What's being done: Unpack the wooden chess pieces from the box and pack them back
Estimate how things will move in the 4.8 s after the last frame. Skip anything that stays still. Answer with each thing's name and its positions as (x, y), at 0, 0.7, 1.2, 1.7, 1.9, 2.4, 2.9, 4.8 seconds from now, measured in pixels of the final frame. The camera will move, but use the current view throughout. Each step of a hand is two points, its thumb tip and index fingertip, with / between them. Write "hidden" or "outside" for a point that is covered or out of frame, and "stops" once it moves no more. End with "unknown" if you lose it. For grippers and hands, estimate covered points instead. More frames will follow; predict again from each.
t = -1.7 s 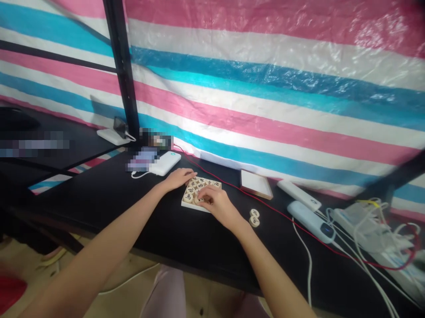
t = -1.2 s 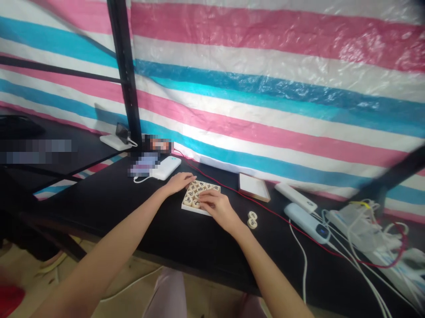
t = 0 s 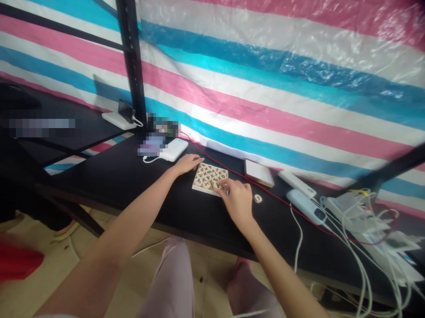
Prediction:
yellow printed box lid: (259, 173) (259, 173) (259, 173) (259, 173) (260, 172) (238, 161) (216, 180) (215, 180)
round wooden chess piece: (258, 198) (259, 200) (224, 189) (225, 183) stops
left hand: (204, 158)/(197, 167) (204, 159)/(198, 167) (204, 159)/(199, 166) (204, 160)/(198, 166) (204, 159)/(198, 166) (202, 152)/(201, 159) (206, 156)/(205, 159) (212, 175)/(217, 153)
right hand: (217, 184)/(220, 186) (255, 200)/(252, 197) (224, 191)/(223, 191) (244, 177)/(241, 171) (250, 177)/(249, 176) (267, 153)/(256, 150) (227, 171)/(229, 164) (223, 178)/(226, 163)

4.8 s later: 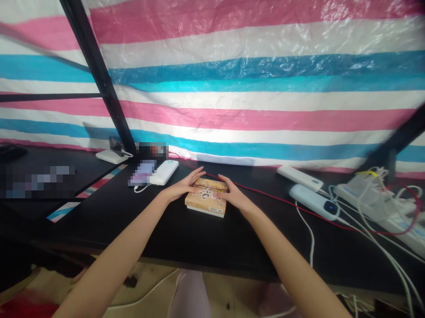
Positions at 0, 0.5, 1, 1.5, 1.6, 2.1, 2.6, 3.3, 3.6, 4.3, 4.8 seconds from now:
yellow printed box lid: (207, 196) (208, 199) (207, 187) (207, 187) (208, 187) (210, 188) (261, 165) (272, 180) stops
left hand: (202, 191)/(205, 167) (202, 198)/(210, 176) (193, 172)/(194, 167) (194, 173)/(193, 168) (195, 173)/(196, 169) (192, 174)/(200, 159) (199, 178)/(197, 177) (194, 178)/(191, 169) (191, 178)/(184, 168) (191, 179)/(188, 172) (194, 172)/(197, 172)
right hand: (215, 192)/(217, 174) (221, 214)/(214, 184) (218, 183)/(223, 171) (221, 181)/(224, 174) (220, 182)/(223, 175) (222, 176)/(226, 166) (259, 169)/(261, 157) (222, 182)/(222, 172) (222, 182)/(220, 173) (220, 185)/(218, 177) (225, 179)/(221, 175)

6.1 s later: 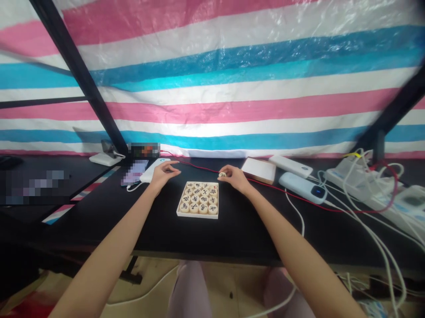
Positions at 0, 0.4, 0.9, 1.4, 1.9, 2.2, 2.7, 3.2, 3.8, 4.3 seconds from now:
round wooden chess piece: hidden hidden (212, 190) (213, 191) (232, 180) (227, 179) hidden hidden (227, 180) (227, 180)
round wooden chess piece: hidden hidden hidden hidden hidden hidden (211, 184) (210, 182) (234, 178) (234, 178)
left hand: (181, 172)/(178, 162) (183, 173)/(180, 164) (185, 176)/(184, 169) (185, 176)/(182, 171) (186, 177)/(181, 175) (186, 178)/(181, 177) (188, 179)/(186, 176) (188, 180)/(186, 177) (187, 175)/(187, 175) (187, 172)/(188, 175)
right hand: (217, 179)/(220, 174) (218, 178)/(217, 176) (213, 197)/(211, 190) (211, 197)/(212, 190) (229, 181)/(230, 177) (228, 175)/(226, 170) (211, 185)/(206, 178) (211, 185)/(210, 179) (235, 178)/(233, 175) (211, 206)/(206, 196)

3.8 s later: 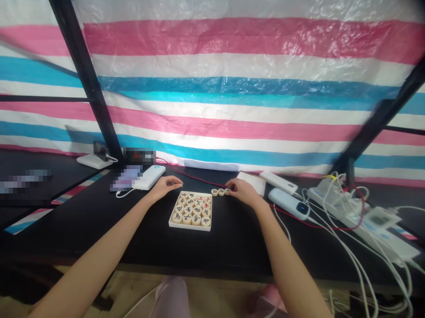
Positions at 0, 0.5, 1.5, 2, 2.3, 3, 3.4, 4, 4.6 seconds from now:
round wooden chess piece: hidden (205, 207) (235, 192) (233, 191) hidden hidden hidden hidden (231, 193)
round wooden chess piece: hidden hidden hidden hidden hidden (208, 198) (216, 196) stops
left hand: (183, 185)/(182, 184) (183, 182)/(183, 185) (183, 183)/(184, 186) (184, 183)/(184, 187) (185, 188)/(187, 191) (185, 194)/(186, 196) (185, 195)/(186, 197) (185, 195)/(187, 195) (185, 195)/(189, 192)
right hand: (229, 191)/(227, 188) (205, 217)/(201, 207) (236, 192)/(235, 191) (235, 192)/(234, 183) (212, 198)/(208, 190) (207, 201)/(205, 195) (218, 200)/(217, 194) (218, 197)/(218, 197) (198, 220)/(194, 213)

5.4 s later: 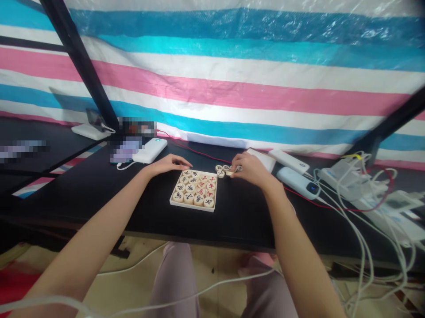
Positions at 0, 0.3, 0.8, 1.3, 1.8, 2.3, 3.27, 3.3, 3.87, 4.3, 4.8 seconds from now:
white chess box tray: (195, 190) (195, 190) (195, 190) (195, 190) (195, 190) (195, 190) (195, 190) (195, 190) (195, 190) (195, 190) (192, 205)
round wooden chess piece: (209, 202) (209, 202) (209, 202) (205, 200) (237, 173) stops
left hand: (188, 169)/(192, 166) (188, 169)/(192, 167) (189, 169)/(192, 168) (189, 169)/(192, 168) (189, 168)/(192, 167) (189, 169)/(191, 169) (189, 174)/(189, 177) (189, 174)/(189, 177) (189, 174)/(189, 176) (188, 176)/(187, 179) (188, 179)/(186, 182)
right hand: (231, 175)/(232, 174) (229, 176)/(231, 177) (204, 194)/(198, 186) (210, 204)/(204, 198) (236, 175)/(240, 174) (233, 172)/(240, 178) (243, 175)/(244, 173) (244, 176)/(245, 173) (245, 174)/(246, 170) (205, 194)/(197, 184) (194, 203)/(197, 200)

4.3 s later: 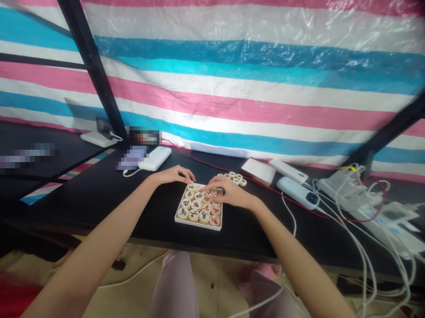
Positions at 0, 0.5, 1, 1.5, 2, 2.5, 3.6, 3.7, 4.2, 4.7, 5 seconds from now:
white chess box tray: (200, 206) (197, 212) (196, 216) (195, 217) (194, 212) stops
round wooden chess piece: (205, 216) (205, 216) (205, 216) (205, 216) (205, 216) (197, 225) (234, 181) (233, 184) stops
round wooden chess piece: (199, 196) (199, 200) (216, 176) (224, 181) (223, 187) (223, 187) (223, 187) (223, 187) (223, 187) (223, 187) hidden
right hand: (208, 202)/(201, 191) (198, 210)/(201, 208) (215, 177)/(214, 174) (223, 186)/(223, 180) (223, 191)/(221, 187) (204, 236)/(194, 229) (224, 193)/(223, 186) (232, 188)/(231, 181) (232, 191)/(232, 184) (197, 205)/(185, 191) (199, 201)/(191, 197)

